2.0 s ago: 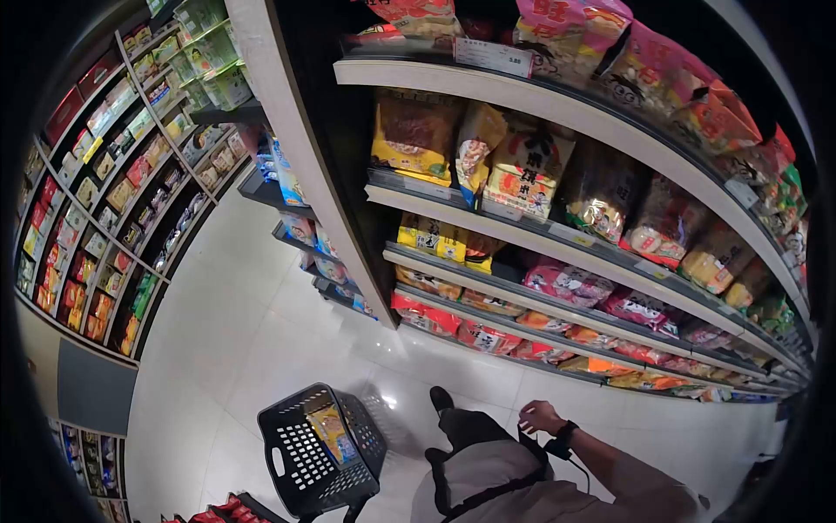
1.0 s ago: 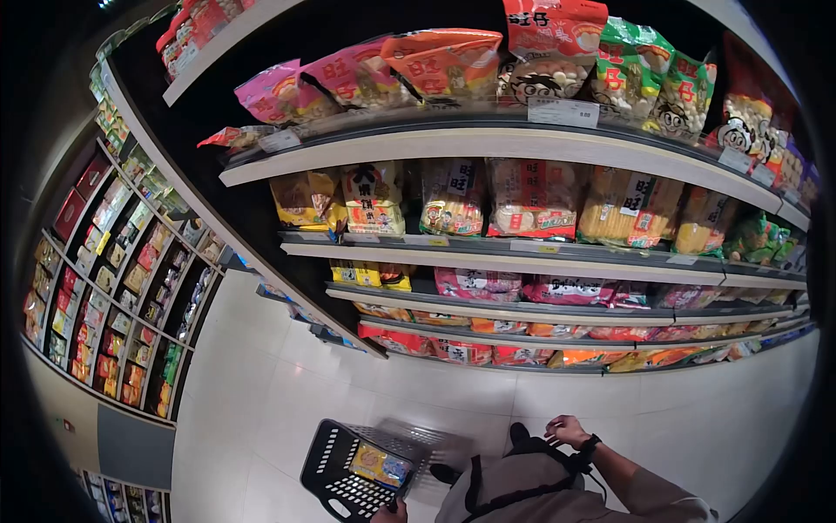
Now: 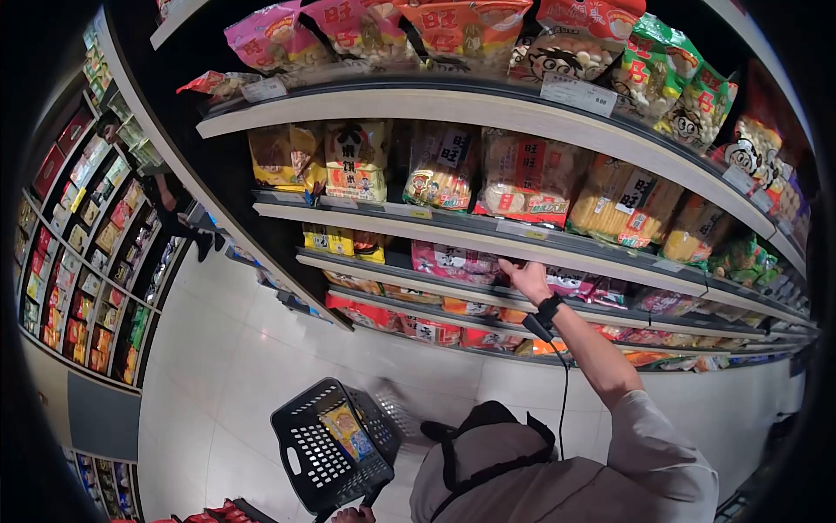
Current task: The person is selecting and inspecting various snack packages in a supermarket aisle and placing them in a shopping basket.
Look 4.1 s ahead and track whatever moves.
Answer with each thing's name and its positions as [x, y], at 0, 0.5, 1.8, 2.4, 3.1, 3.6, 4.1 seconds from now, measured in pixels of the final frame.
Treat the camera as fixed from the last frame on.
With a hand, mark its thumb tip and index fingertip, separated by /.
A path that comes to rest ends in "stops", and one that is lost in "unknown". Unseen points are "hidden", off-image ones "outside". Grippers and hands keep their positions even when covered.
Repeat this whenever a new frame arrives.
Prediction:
black wheeled shopping basket: [333, 445] [340, 442] [380, 442] stops
magenta black-rice cracker bag: [559, 281] [551, 279] [575, 289] [548, 323] [534, 365] [571, 341] [613, 331]
left hand: [364, 506]/[358, 516] [367, 511]/[359, 519] [532, 340]/[529, 337] [545, 343]/[538, 336] [553, 427]/[525, 411] [583, 419]/[561, 402] [625, 410]/[603, 383]
right hand: [503, 262]/[511, 263] [591, 275]/[604, 271] [598, 309]/[603, 301] [598, 368]/[592, 340] [596, 353]/[576, 331] [634, 349]/[620, 318] [664, 349]/[651, 324]

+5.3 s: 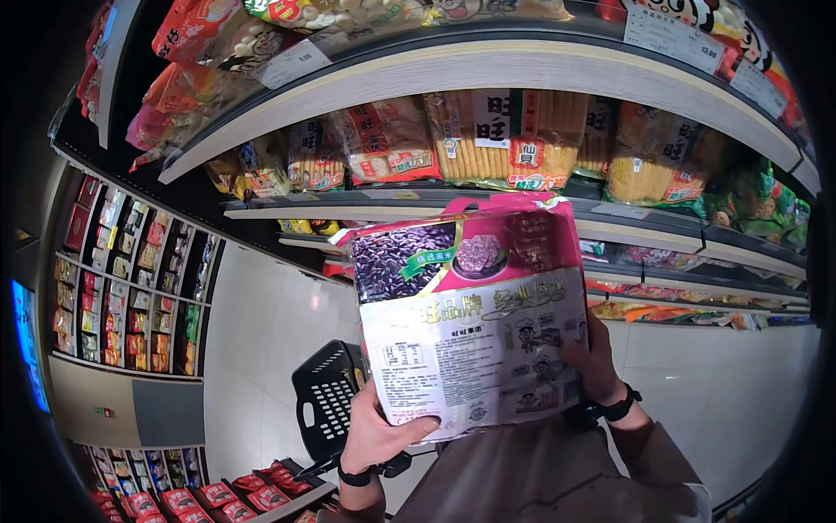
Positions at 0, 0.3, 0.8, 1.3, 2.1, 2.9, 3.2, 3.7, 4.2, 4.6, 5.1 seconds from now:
magenta black-rice cracker bag: [469, 319] [479, 314] [474, 313] [478, 311] [475, 316] [474, 319] [474, 320] [467, 325] [441, 328] [397, 373] [297, 397]
left hand: [437, 420]/[419, 377] [444, 416]/[426, 372] [443, 418]/[424, 374] [443, 411]/[428, 374] [444, 417]/[425, 374] [443, 417]/[424, 377] [441, 418]/[424, 379] [431, 416]/[416, 382] [409, 421]/[401, 388] [373, 414]/[380, 397] [294, 411]/[301, 411]
right hand: [564, 346]/[558, 305] [571, 344]/[565, 304] [570, 342]/[562, 301] [571, 340]/[563, 300] [568, 340]/[561, 301] [567, 344]/[559, 304] [566, 345]/[559, 307] [557, 338]/[548, 304] [530, 339]/[521, 310] [449, 351]/[443, 336] [461, 351]/[469, 349]

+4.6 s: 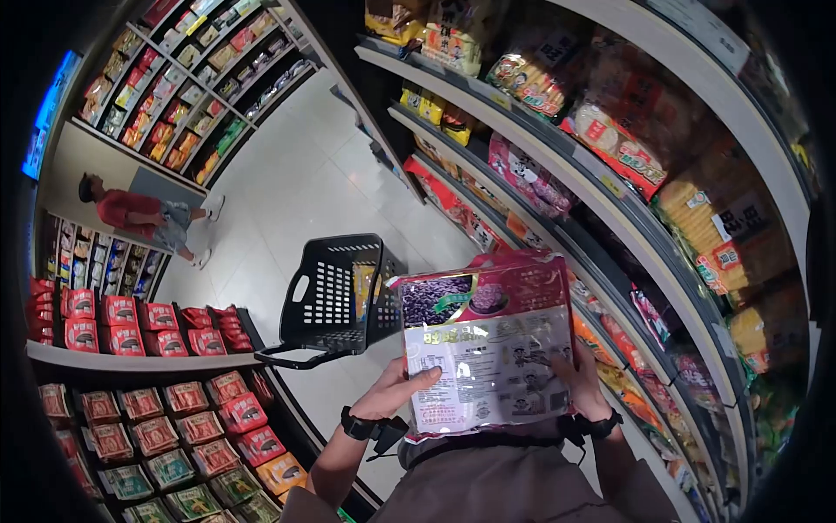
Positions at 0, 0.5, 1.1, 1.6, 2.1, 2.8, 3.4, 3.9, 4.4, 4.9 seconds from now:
black wheeled shopping basket: [342, 295] [342, 295] [342, 295] [342, 295] [350, 296] [393, 365] [428, 436] [457, 460] [497, 465] [502, 441]
magenta black-rice cracker bag: [486, 348] [315, 280] [318, 308] [339, 263] [430, 356] stops
clear pack of puffed grain bars: hidden hidden hidden hidden hidden hidden [721, 420] [721, 420] [720, 419] [707, 400]
left hand: [438, 378]/[445, 358] [304, 294]/[309, 296] [323, 300]/[317, 312] [329, 279]/[333, 286] [321, 375]/[309, 359] [402, 391]/[391, 387] [456, 495]/[442, 494] [487, 501]/[472, 498] [518, 510]/[503, 511] [484, 511]/[476, 510]
right hand: [556, 361]/[551, 338] [519, 342]/[523, 343] [496, 379]/[506, 381] [495, 386]/[505, 388] [545, 417]/[549, 416] [588, 481]/[588, 482] [645, 463]/[643, 459] [716, 437]/[725, 433] [723, 422]/[732, 412] [710, 433]/[720, 418]

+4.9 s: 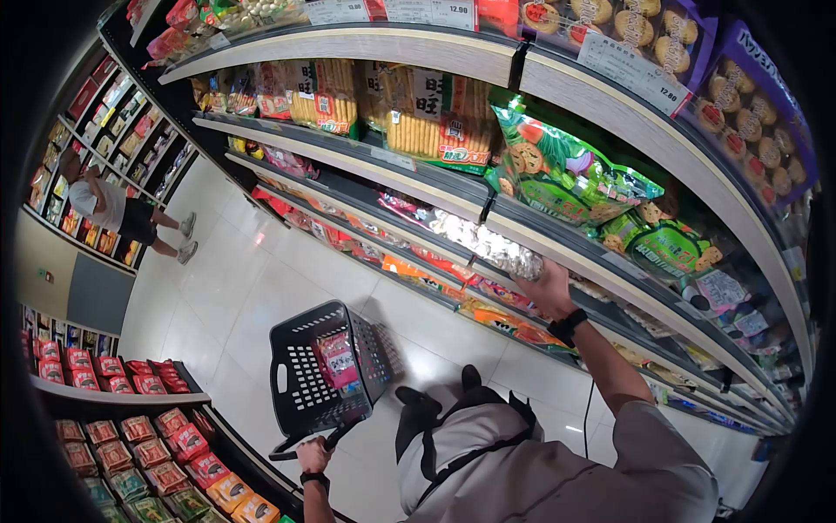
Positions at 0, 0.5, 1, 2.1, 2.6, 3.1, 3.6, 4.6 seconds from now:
black wheeled shopping basket: [327, 369] [310, 347] [295, 354] [228, 368] stops
clear pack of puffed grain bars: [490, 246] [473, 251] [458, 262] [324, 322] [321, 373] [320, 358] [308, 362] [322, 358]
left hand: [333, 447]/[324, 446] [293, 423]/[287, 421] [288, 436]/[282, 431] [258, 341]/[265, 326] [250, 379]/[275, 357] [286, 428]/[282, 392] [276, 448]/[262, 400] [288, 447]/[276, 393]
right hand: [518, 277]/[528, 257] [510, 292]/[514, 253] [491, 305]/[490, 278] [389, 393]/[386, 361] [374, 411]/[382, 363] [377, 394]/[381, 351] [383, 386]/[379, 349] [399, 383]/[390, 350]

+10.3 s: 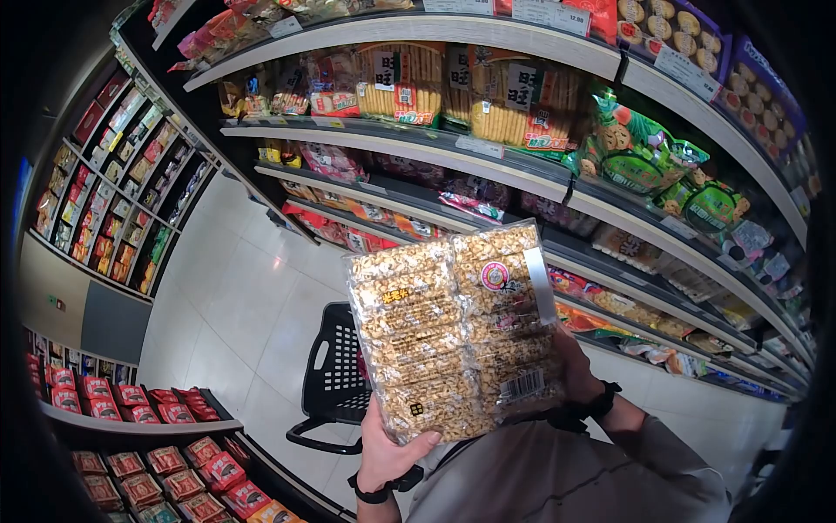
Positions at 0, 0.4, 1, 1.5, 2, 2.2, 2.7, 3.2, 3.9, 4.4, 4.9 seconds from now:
black wheeled shopping basket: [340, 366] [340, 366] [340, 366] [340, 366] [340, 366] [340, 366] [340, 366] [340, 366] [340, 366] [340, 366] [380, 361]
clear pack of puffed grain bars: [453, 333] [454, 334] [455, 334] [456, 335] [458, 334] [466, 328] [484, 332] [356, 368] [376, 368] [386, 344] [386, 344]
right hand: [556, 332]/[524, 308] [556, 331]/[524, 307] [558, 335]/[526, 308] [559, 337]/[527, 308] [557, 335]/[526, 311] [560, 322]/[531, 300] [528, 291]/[511, 300] [529, 282]/[527, 290] [529, 327]/[532, 337] [548, 329]/[548, 333] [660, 294]/[655, 289]

